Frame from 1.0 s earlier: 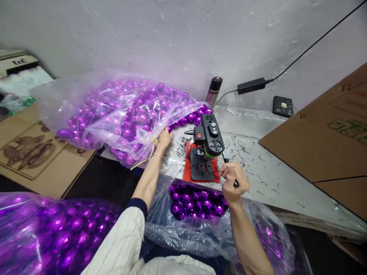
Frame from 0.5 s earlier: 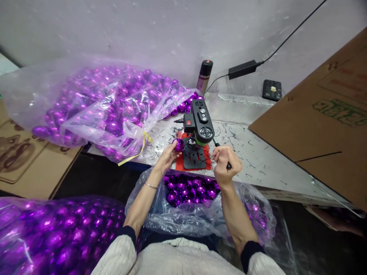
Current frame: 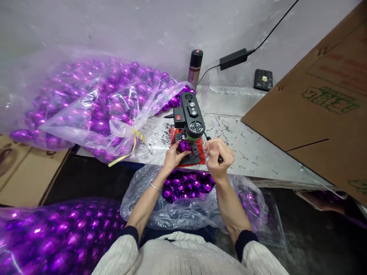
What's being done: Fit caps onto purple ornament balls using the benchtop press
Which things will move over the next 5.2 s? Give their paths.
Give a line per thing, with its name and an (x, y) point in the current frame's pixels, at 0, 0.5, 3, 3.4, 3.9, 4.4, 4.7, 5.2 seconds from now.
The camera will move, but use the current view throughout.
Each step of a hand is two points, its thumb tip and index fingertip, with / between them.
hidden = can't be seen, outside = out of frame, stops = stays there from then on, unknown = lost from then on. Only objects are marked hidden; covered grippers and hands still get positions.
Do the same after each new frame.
shiny purple ornament ball: hidden hidden (145, 129) (145, 129) (156, 149) (159, 148) (172, 153) (177, 148)
left hand: (190, 152)/(183, 141) (194, 155)/(187, 142) (147, 103)/(147, 107) (154, 123)/(150, 117) (159, 153)/(156, 140) (161, 146)/(156, 138) (167, 148)/(170, 148) (182, 147)/(174, 142)
right hand: (212, 144)/(206, 156) (209, 150)/(203, 159) (209, 153)/(203, 163) (208, 152)/(203, 162) (208, 152)/(203, 162) (207, 152)/(203, 161) (208, 152)/(203, 161) (209, 149)/(203, 158)

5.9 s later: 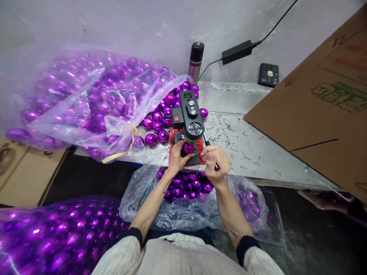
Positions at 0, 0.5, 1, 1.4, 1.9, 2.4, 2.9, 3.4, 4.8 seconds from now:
shiny purple ornament ball: (163, 137) (163, 137) (163, 137) (163, 137) (163, 137) (168, 135) (169, 138) (176, 141) (188, 147)
black-handled press lever: (212, 155) (209, 156) (208, 158) (208, 156) (212, 153) (211, 154) (211, 153) (215, 147) (214, 151)
left hand: (195, 153)/(187, 141) (194, 153)/(188, 143) (194, 154)/(187, 143) (194, 153)/(188, 141) (170, 146)/(166, 133) (173, 140)/(176, 131) (174, 139)/(169, 132) (176, 140)/(175, 135) (192, 152)/(187, 140)
right hand: (207, 154)/(201, 162) (206, 159)/(200, 165) (208, 163)/(199, 165) (206, 159)/(201, 165) (208, 151)/(202, 162) (208, 152)/(201, 163) (208, 151)/(203, 162) (212, 141)/(206, 155) (211, 147)/(204, 158)

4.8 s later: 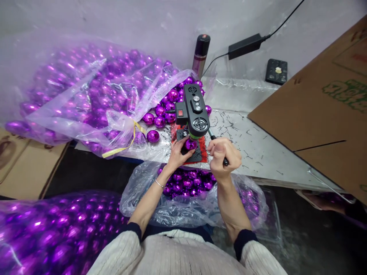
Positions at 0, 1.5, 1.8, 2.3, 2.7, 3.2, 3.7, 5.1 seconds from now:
shiny purple ornament ball: (190, 144) (191, 145) (191, 170) hidden hidden hidden hidden hidden
shiny purple ornament ball: (153, 137) (153, 137) (153, 137) (156, 135) (179, 141) (187, 145) (190, 145) (187, 176)
left hand: (194, 150)/(189, 138) (194, 151)/(190, 138) (195, 180)/(190, 161) (162, 138)/(157, 129) (178, 141)/(177, 136) (190, 151)/(186, 139) (195, 152)/(189, 139) (180, 155)/(174, 139)
right hand: (216, 145)/(209, 156) (220, 144)/(210, 157) (218, 147)/(209, 158) (215, 149)/(208, 161) (218, 145)/(209, 158) (215, 147)/(208, 158) (212, 154)/(206, 162) (216, 151)/(209, 162)

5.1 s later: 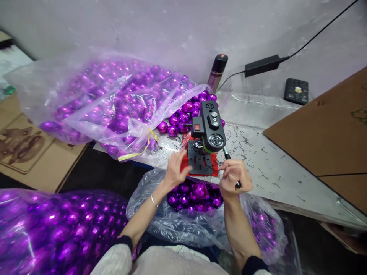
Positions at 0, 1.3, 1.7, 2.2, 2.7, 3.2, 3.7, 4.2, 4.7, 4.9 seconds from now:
shiny purple ornament ball: (173, 131) (201, 156) (202, 157) (201, 157) (201, 156) (201, 156) (202, 156) (202, 157) (201, 166) (201, 181)
black-handled press lever: (232, 170) (235, 168) (226, 171) (225, 171) (223, 170) (232, 168) (224, 169) (222, 169) (237, 164) (234, 168)
left hand: (190, 166)/(185, 149) (204, 163)/(198, 150) (204, 165)/(199, 151) (205, 165)/(199, 151) (204, 162)/(200, 149) (205, 162)/(200, 149) (205, 163)/(200, 150) (204, 163)/(199, 150) (203, 175)/(201, 161) (200, 192)/(198, 172)
right hand: (231, 167)/(222, 177) (231, 164)/(223, 173) (225, 173)/(217, 178) (225, 177)/(215, 178) (224, 174)/(214, 175) (234, 165)/(222, 173) (223, 173)/(215, 176) (222, 175)/(213, 177) (236, 158)/(224, 169) (233, 163)/(222, 173)

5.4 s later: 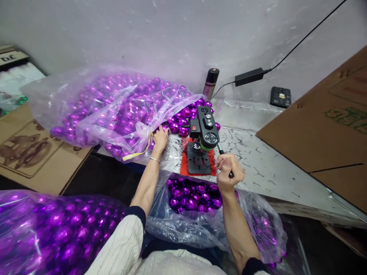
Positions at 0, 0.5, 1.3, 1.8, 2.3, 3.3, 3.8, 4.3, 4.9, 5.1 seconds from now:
shiny purple ornament ball: (164, 130) (174, 141) (192, 150) (200, 157) (200, 158) (200, 158) (200, 158) (203, 179) hidden hidden
shiny purple ornament ball: hidden (175, 128) (175, 128) (175, 128) (175, 128) (175, 128) (175, 128) (175, 128) (173, 129) (176, 139)
left hand: (168, 130)/(164, 127) (177, 143)/(174, 136) (194, 152)/(190, 145) (203, 163)/(197, 152) (204, 165)/(198, 152) (204, 164)/(198, 152) (205, 165)/(198, 153) (202, 194)/(201, 171) (176, 128)/(174, 125) (172, 135)/(175, 137)
right hand: (224, 160)/(216, 170) (223, 160)/(217, 171) (225, 157)/(218, 168) (224, 159)/(217, 169) (222, 168)/(215, 174) (224, 165)/(216, 174) (224, 171)/(214, 176) (227, 158)/(220, 171) (224, 162)/(218, 173) (224, 162)/(218, 172)

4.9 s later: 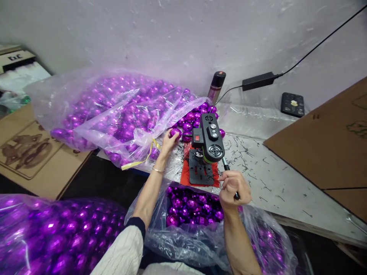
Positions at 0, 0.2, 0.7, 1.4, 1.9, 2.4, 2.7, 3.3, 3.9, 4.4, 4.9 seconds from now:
shiny purple ornament ball: (175, 134) (177, 145) (198, 165) (202, 166) (203, 167) (203, 167) (201, 173) hidden hidden hidden hidden
shiny purple ornament ball: (187, 136) (187, 136) (187, 136) (187, 136) (187, 136) (187, 136) (187, 136) (188, 134) (195, 164) (203, 166) (203, 166)
black-handled press lever: (231, 180) (231, 181) (230, 180) (230, 180) (226, 182) (222, 183) (237, 177) (231, 180) (236, 177) (233, 178) (227, 182)
left hand: (178, 133)/(176, 130) (174, 141)/(177, 142) (202, 172)/(195, 158) (207, 174)/(200, 159) (207, 174)/(200, 160) (208, 174)/(200, 160) (205, 184)/(200, 167) (192, 136)/(188, 131) (198, 167)/(193, 159) (206, 173)/(199, 160) (206, 174)/(200, 160)
right hand: (229, 178)/(222, 189) (229, 178)/(222, 188) (228, 179)/(221, 188) (228, 180)/(219, 188) (227, 188)/(216, 189) (222, 187)/(214, 189) (233, 173)/(225, 185) (230, 178)/(221, 188) (236, 173)/(223, 183) (231, 177)/(223, 186) (227, 188)/(216, 189)

